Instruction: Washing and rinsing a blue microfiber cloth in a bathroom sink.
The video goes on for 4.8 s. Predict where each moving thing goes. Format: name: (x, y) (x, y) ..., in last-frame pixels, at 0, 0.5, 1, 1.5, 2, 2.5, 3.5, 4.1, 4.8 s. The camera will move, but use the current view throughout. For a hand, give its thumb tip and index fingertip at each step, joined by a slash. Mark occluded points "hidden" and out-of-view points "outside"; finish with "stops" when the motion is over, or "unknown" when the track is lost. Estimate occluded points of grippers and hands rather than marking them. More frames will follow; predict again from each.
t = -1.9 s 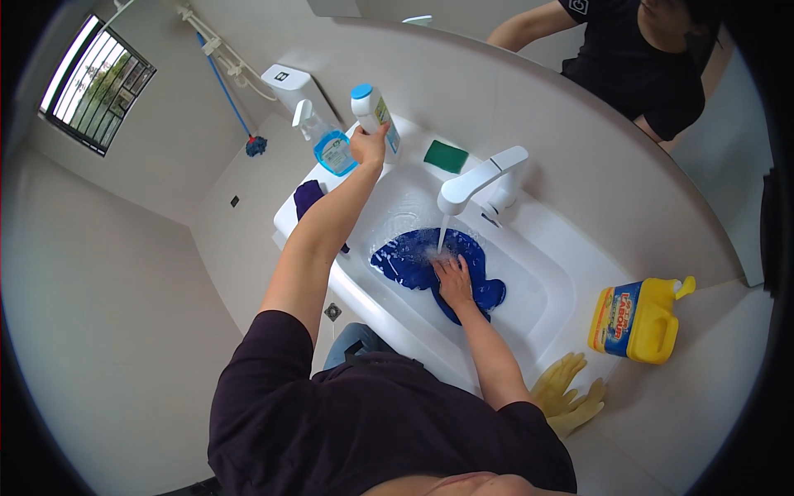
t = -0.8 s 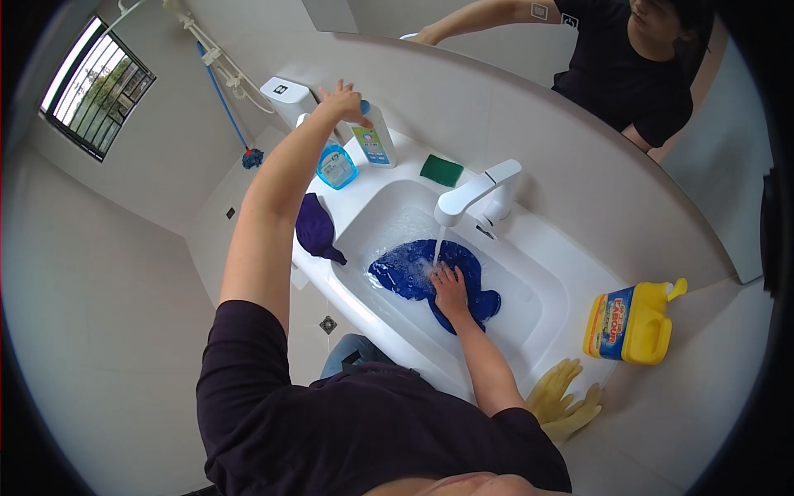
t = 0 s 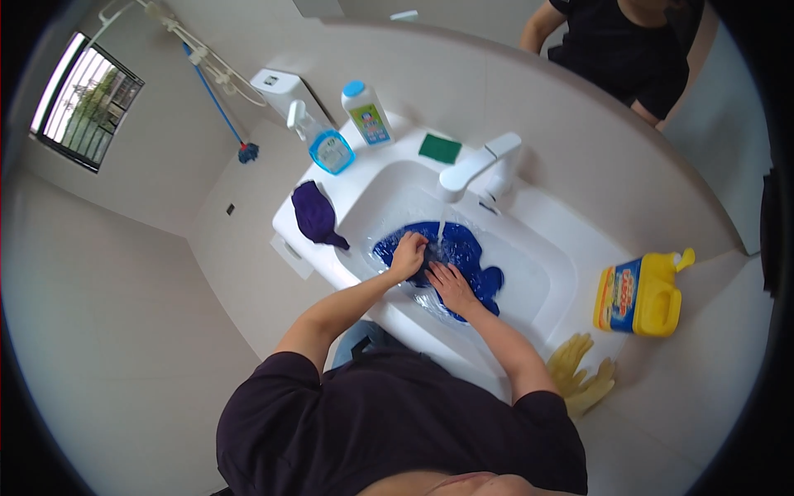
blue microfiber cloth: (447, 258) (445, 272) (446, 281) (455, 286) (463, 263) (444, 276) (451, 253) (410, 268) (410, 267)
left hand: (420, 246)/(422, 240) (433, 254)/(431, 231) (393, 238)/(399, 222) (412, 251)/(406, 243) (402, 252)/(398, 242) (419, 268)/(424, 243) (437, 254)/(437, 238) (401, 278)/(405, 256) (402, 275)/(405, 256)
right hand: (439, 286)/(427, 273) (459, 262)/(466, 247) (489, 266)/(498, 266) (489, 273)/(493, 269) (496, 294)/(498, 284) (445, 299)/(465, 255) (499, 261)/(502, 249) (507, 205)/(520, 209) (463, 293)/(451, 267)

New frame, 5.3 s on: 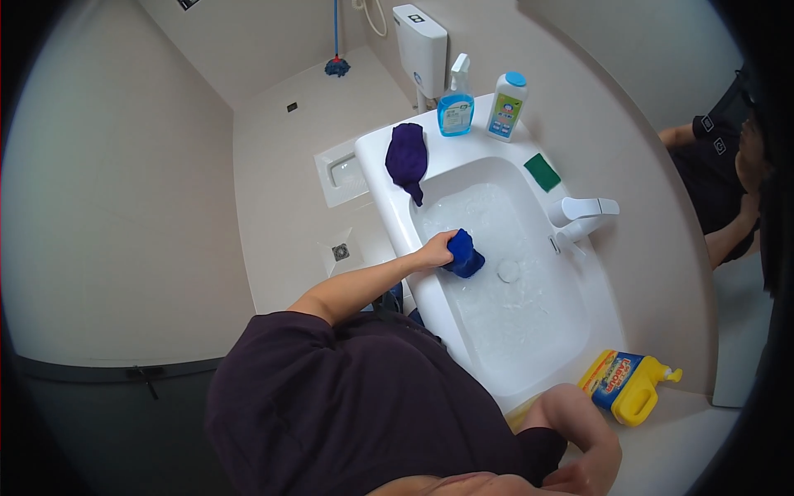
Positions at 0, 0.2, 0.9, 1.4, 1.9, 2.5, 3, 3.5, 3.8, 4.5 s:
blue microfiber cloth: (464, 254) (469, 255) (466, 255) (487, 272) (507, 275) (502, 281) (512, 282) (511, 288) (510, 295) (508, 289)
left hand: (457, 256)/(470, 244) (459, 256)/(471, 245) (458, 256)/(468, 246) (476, 279)/(497, 253) (486, 252)/(496, 270) (500, 226)/(508, 254) (497, 241)/(512, 252) (511, 257)/(516, 266) (525, 287)/(522, 295) (502, 295)/(498, 297)
right hand: outside outside outside (476, 284)/(509, 236) (492, 275)/(495, 253) (505, 297)/(510, 280) (547, 302)/(529, 275) (538, 292)/(530, 291) (523, 282)/(516, 277) (513, 292)/(522, 281)

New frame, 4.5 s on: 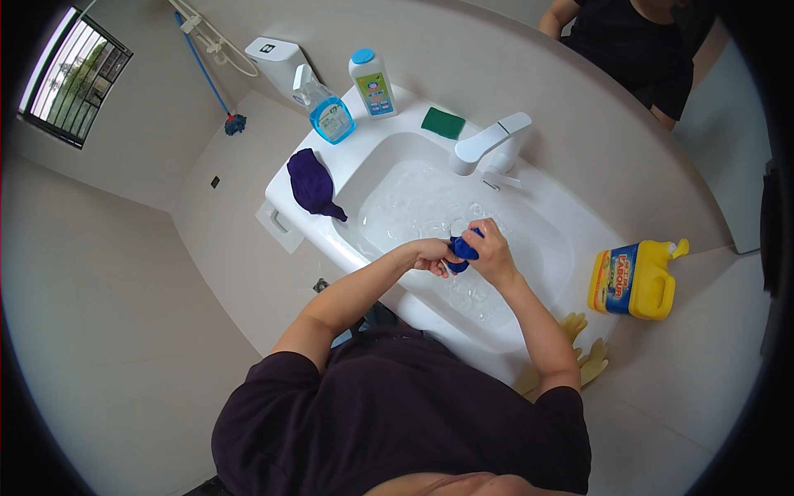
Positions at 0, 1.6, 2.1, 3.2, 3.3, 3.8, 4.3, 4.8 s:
blue microfiber cloth: (463, 249) (488, 259) (484, 263) (488, 285) (489, 287) (487, 291) (483, 275) (407, 262)
left hand: (463, 256)/(462, 259) (477, 234)/(482, 234) (505, 296)/(507, 294) (502, 318)/(502, 312) (500, 319)/(501, 313) (497, 321)/(501, 314) (488, 320)/(489, 315) (417, 239)/(439, 251)
right hand: (466, 251)/(468, 237) (505, 240)/(493, 238) (476, 240)/(479, 254) (465, 265)/(472, 270) (462, 264)/(473, 270) (463, 269)/(470, 271) (467, 250)/(469, 262) (392, 260)/(405, 246)

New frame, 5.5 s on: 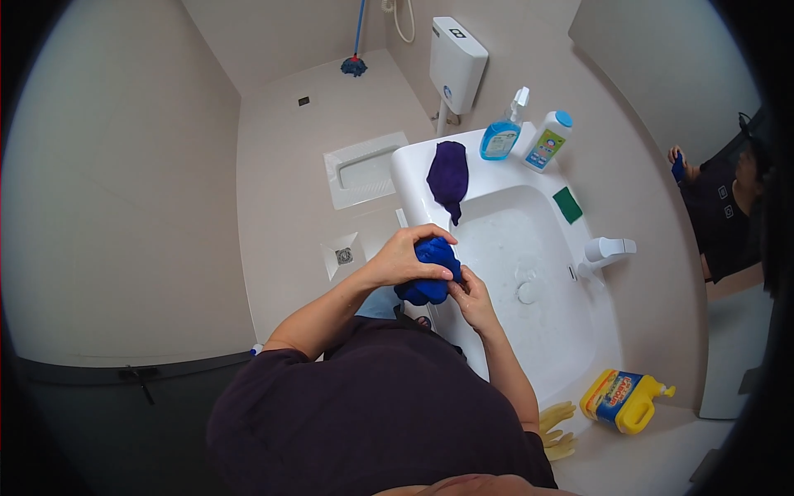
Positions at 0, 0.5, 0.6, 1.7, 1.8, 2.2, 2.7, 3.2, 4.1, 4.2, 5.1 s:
blue microfiber cloth: (431, 270) (391, 227) (367, 224) (354, 355) (361, 365) (381, 395) (383, 376) (407, 410) (403, 358) (401, 358) (458, 408)
left hand: (449, 279)/(450, 243) (365, 248)/(363, 245) (360, 250)/(368, 246) (375, 352)/(379, 363) (380, 367)/(384, 367) (368, 370)/(381, 373) (376, 320)/(387, 304) (418, 350)/(426, 347) (435, 358)/(447, 360) (436, 358)/(448, 358) (485, 371)/(496, 383)
right hand: (445, 282)/(442, 270) (404, 234)/(401, 218) (355, 226)/(351, 214) (363, 374)/(371, 371) (370, 383)/(373, 381) (392, 405)/(385, 406) (404, 419)/(410, 424) (430, 458)/(436, 461) (429, 381)/(442, 378) (420, 377)/(434, 372) (477, 450)/(486, 454)

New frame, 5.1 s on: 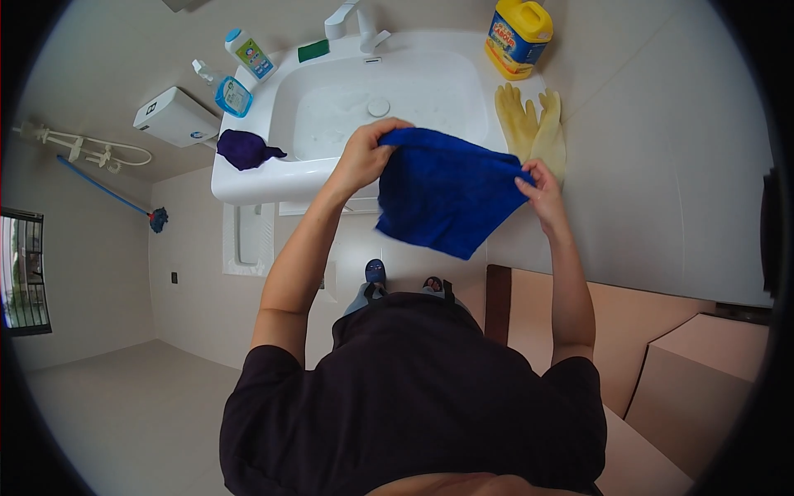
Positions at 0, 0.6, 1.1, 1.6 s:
blue microfiber cloth: (444, 190) (453, 177) (364, 176) (281, 187)
left hand: (398, 148)/(413, 140) (419, 194)/(424, 193) (325, 284)/(317, 265) (308, 340)/(292, 332)
right hand: (512, 184)/(520, 176) (463, 193)/(482, 165) (354, 192)/(337, 174) (280, 194)/(264, 193)

